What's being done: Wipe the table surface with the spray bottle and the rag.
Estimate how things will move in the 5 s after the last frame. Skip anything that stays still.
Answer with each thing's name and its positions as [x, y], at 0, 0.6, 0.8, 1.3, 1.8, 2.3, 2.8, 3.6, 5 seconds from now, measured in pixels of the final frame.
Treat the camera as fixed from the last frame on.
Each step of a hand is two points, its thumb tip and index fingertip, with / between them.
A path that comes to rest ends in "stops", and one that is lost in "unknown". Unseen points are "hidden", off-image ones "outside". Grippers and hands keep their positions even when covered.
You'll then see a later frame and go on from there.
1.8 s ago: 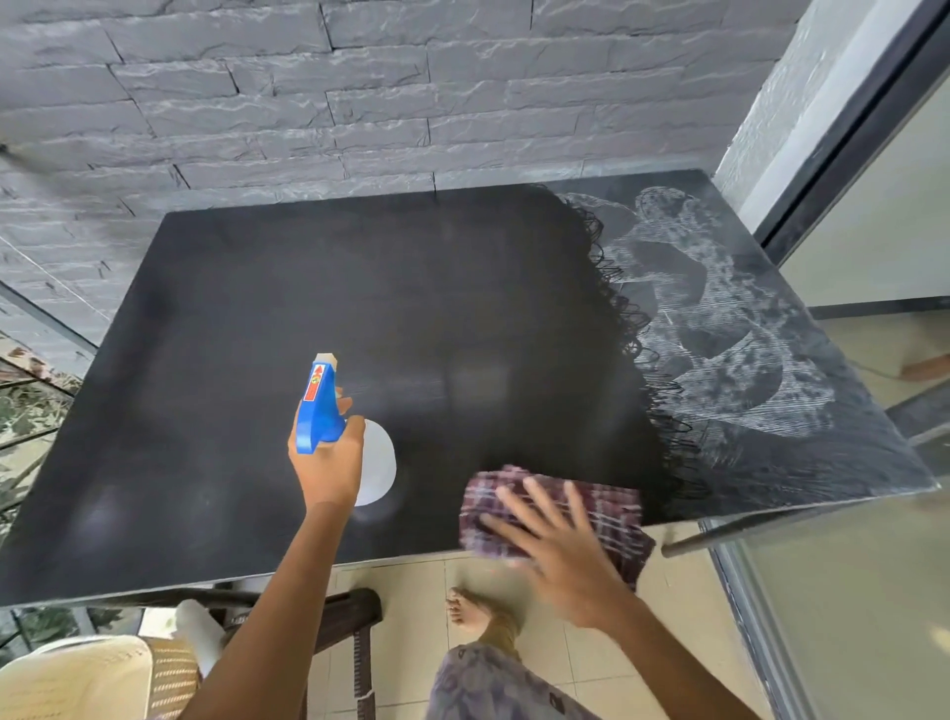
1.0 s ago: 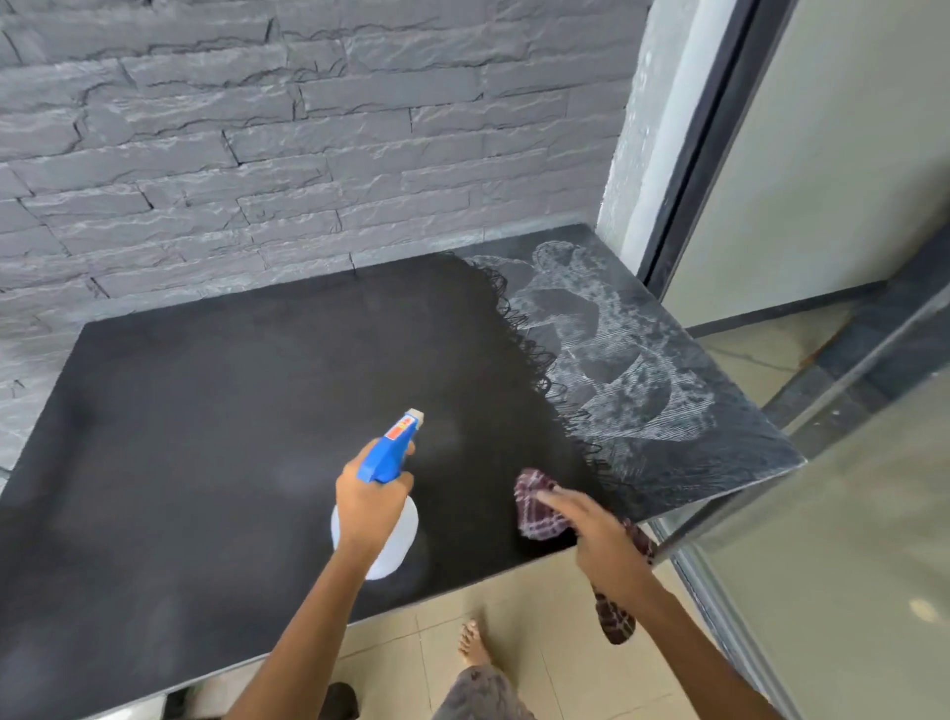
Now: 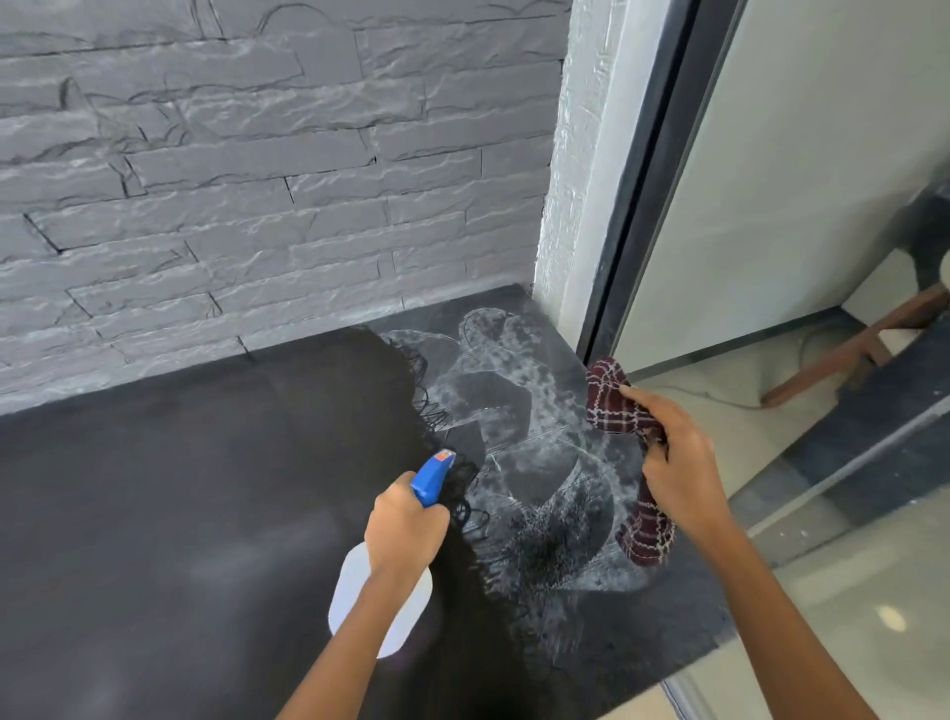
white spray bottle with blue trigger head: [395, 552] [373, 441] [364, 416] [342, 387] [323, 372] stops
maroon plaid rag: [634, 450] [562, 380] [545, 366] [469, 419] [455, 353] [395, 361] [478, 336] [426, 349] [476, 351]
left hand: [421, 511]/[425, 496] [386, 398]/[382, 395] [384, 372]/[374, 367] [348, 357]/[346, 347] [328, 361]/[318, 343] [330, 355]/[317, 352] stops
right hand: [658, 445]/[624, 387] [581, 377]/[545, 328] [564, 362]/[529, 314] [440, 417]/[425, 386] [406, 353]/[407, 333] [341, 366]/[333, 346] [438, 317]/[448, 298] [380, 333]/[394, 318] [435, 352]/[435, 329]

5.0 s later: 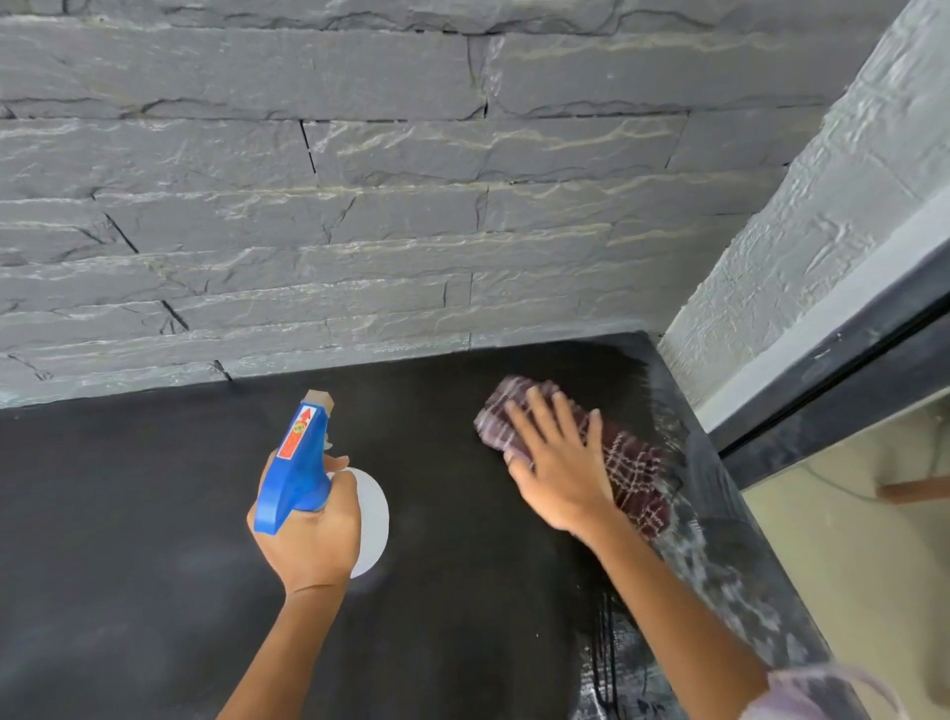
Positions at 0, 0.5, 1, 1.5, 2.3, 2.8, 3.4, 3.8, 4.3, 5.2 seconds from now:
white spray bottle with blue trigger head: [321, 490] [320, 484] [318, 487] [329, 588] outside outside outside outside outside outside
maroon plaid rag: [576, 453] [617, 428] [652, 505] [578, 675] outside outside outside outside outside outside
left hand: [332, 462]/[311, 444] [329, 454]/[306, 445] [327, 455]/[319, 448] [347, 572]/[325, 526] outside outside outside outside outside outside
right hand: [509, 443]/[513, 397] [540, 408]/[547, 369] [582, 508]/[572, 456] outside/[494, 649] outside outside outside outside outside outside

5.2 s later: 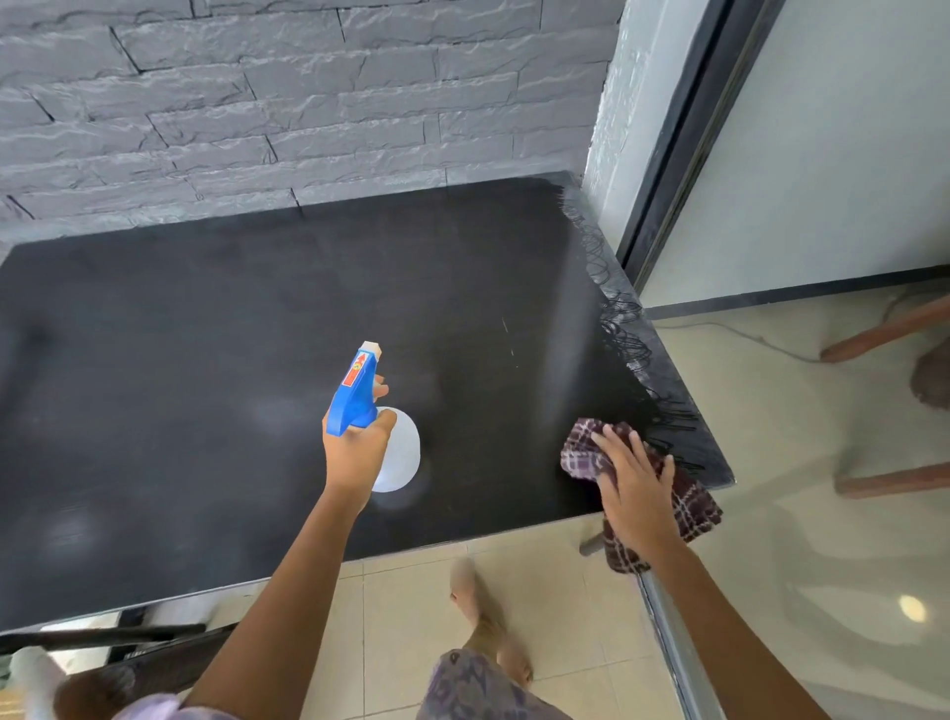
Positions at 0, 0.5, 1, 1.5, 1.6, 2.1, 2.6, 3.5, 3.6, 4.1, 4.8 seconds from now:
white spray bottle with blue trigger head: [373, 420] [461, 442] [539, 440] [525, 326] [520, 307] [513, 239] [487, 193] [461, 220] [461, 220] [462, 210] [460, 217]
maroon plaid rag: [640, 487] [613, 552] [777, 469] [743, 324] [733, 304] [681, 249] [588, 271] [572, 209] [570, 191] [531, 196] [573, 243]
left hand: [387, 409]/[368, 384] [492, 430]/[518, 399] [591, 426]/[595, 415] [562, 294]/[560, 284] [556, 280]/[552, 272] [538, 207]/[534, 200] [495, 184]/[496, 158] [468, 211]/[444, 201] [468, 211]/[445, 201] [468, 205]/[455, 188] [464, 203]/[442, 205]
right hand: [602, 467]/[593, 432] [631, 523]/[610, 492] [811, 460]/[788, 418] [766, 304]/[748, 272] [757, 289]/[738, 258] [692, 231]/[677, 205] [544, 269]/[539, 257] [547, 207]/[549, 187] [552, 188]/[566, 169] [491, 207]/[483, 188] [542, 267]/[529, 245]

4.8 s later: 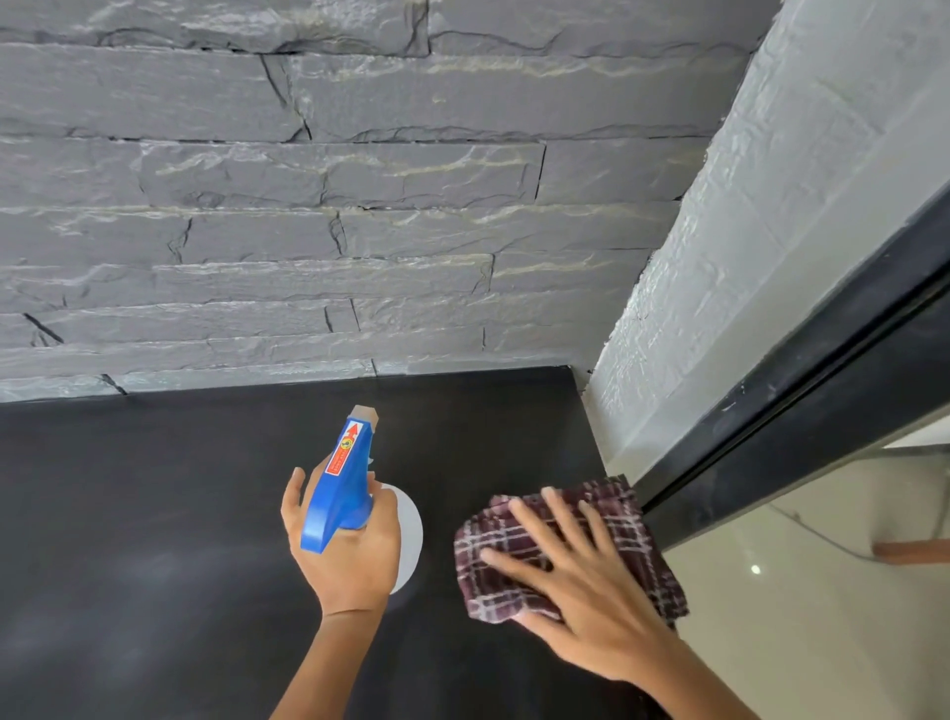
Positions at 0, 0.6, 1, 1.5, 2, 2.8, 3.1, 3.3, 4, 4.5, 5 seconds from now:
white spray bottle with blue trigger head: [361, 503] [363, 504] [366, 501] [358, 607] outside outside outside outside outside outside outside
maroon plaid rag: [567, 557] [540, 540] [567, 471] [615, 652] outside outside outside outside outside outside outside
left hand: [370, 481]/[334, 468] [377, 484]/[352, 466] [376, 481]/[340, 465] [383, 589]/[355, 554] outside outside outside outside outside outside outside
right hand: [507, 603]/[488, 543] [461, 579]/[449, 523] [510, 463]/[515, 420] [585, 687]/[586, 600] outside outside outside outside outside outside outside

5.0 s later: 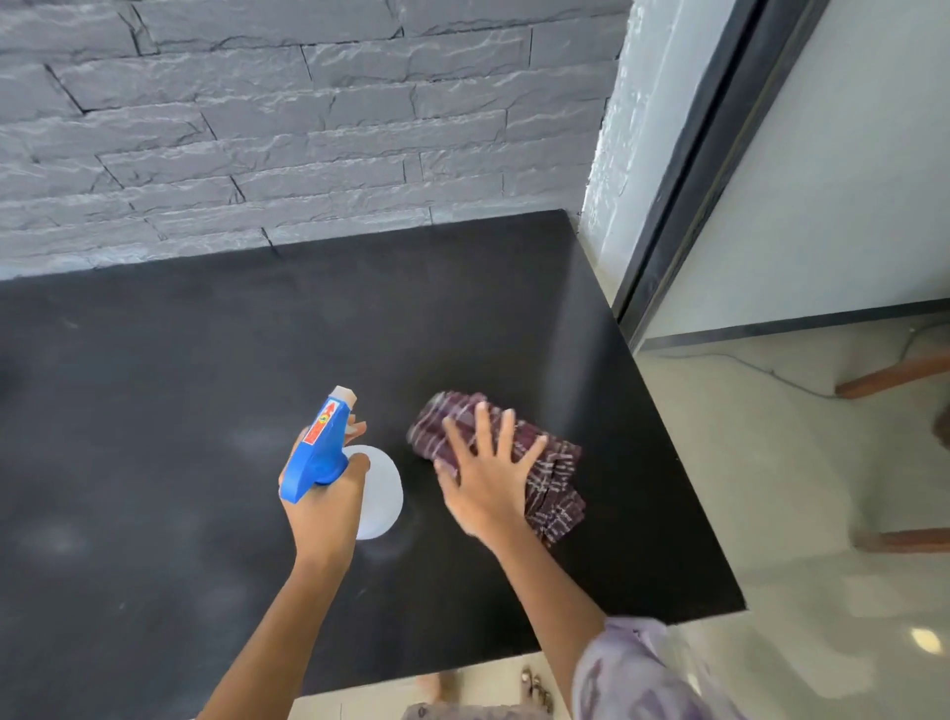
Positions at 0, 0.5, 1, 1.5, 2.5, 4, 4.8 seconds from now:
white spray bottle with blue trigger head: [341, 468] [273, 422] [255, 362] [240, 337] [93, 528] outside outside
maroon plaid rag: [500, 462] [551, 423] [515, 379] [365, 317] [408, 592] [251, 494] [207, 347]
left hand: [356, 459]/[347, 422] [291, 411]/[281, 386] [275, 358]/[267, 331] [263, 334]/[249, 298] [117, 513]/[90, 492] outside outside
right hand: [441, 462]/[453, 422] [485, 406]/[503, 371] [470, 386]/[474, 353] [334, 345]/[327, 320] [389, 640]/[351, 577] [201, 511]/[212, 467] [158, 348]/[176, 321]

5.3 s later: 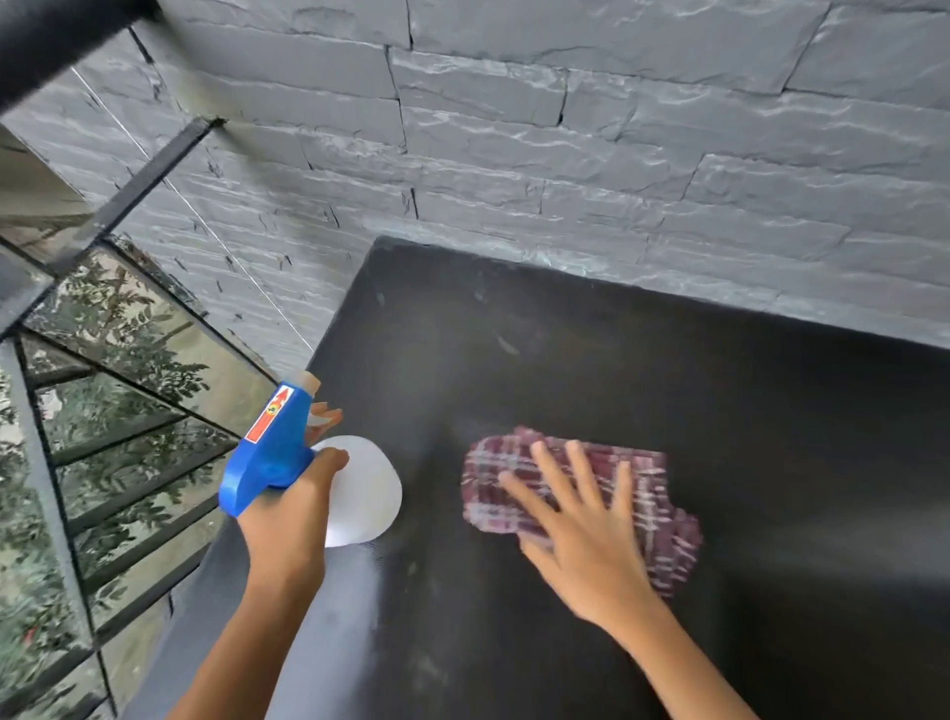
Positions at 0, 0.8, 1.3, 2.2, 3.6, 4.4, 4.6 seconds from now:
white spray bottle with blue trigger head: [309, 468] [308, 433] [311, 433] [94, 688] outside outside outside
maroon plaid rag: [577, 500] [532, 310] [420, 279] [315, 494] outside outside outside
left hand: [335, 452]/[323, 424] [340, 426]/[337, 392] [340, 425]/[336, 397] [135, 671]/[110, 672] outside outside outside
right hand: [528, 515]/[519, 459] [472, 306]/[478, 273] [366, 288]/[367, 256] [263, 569]/[241, 520] outside outside outside

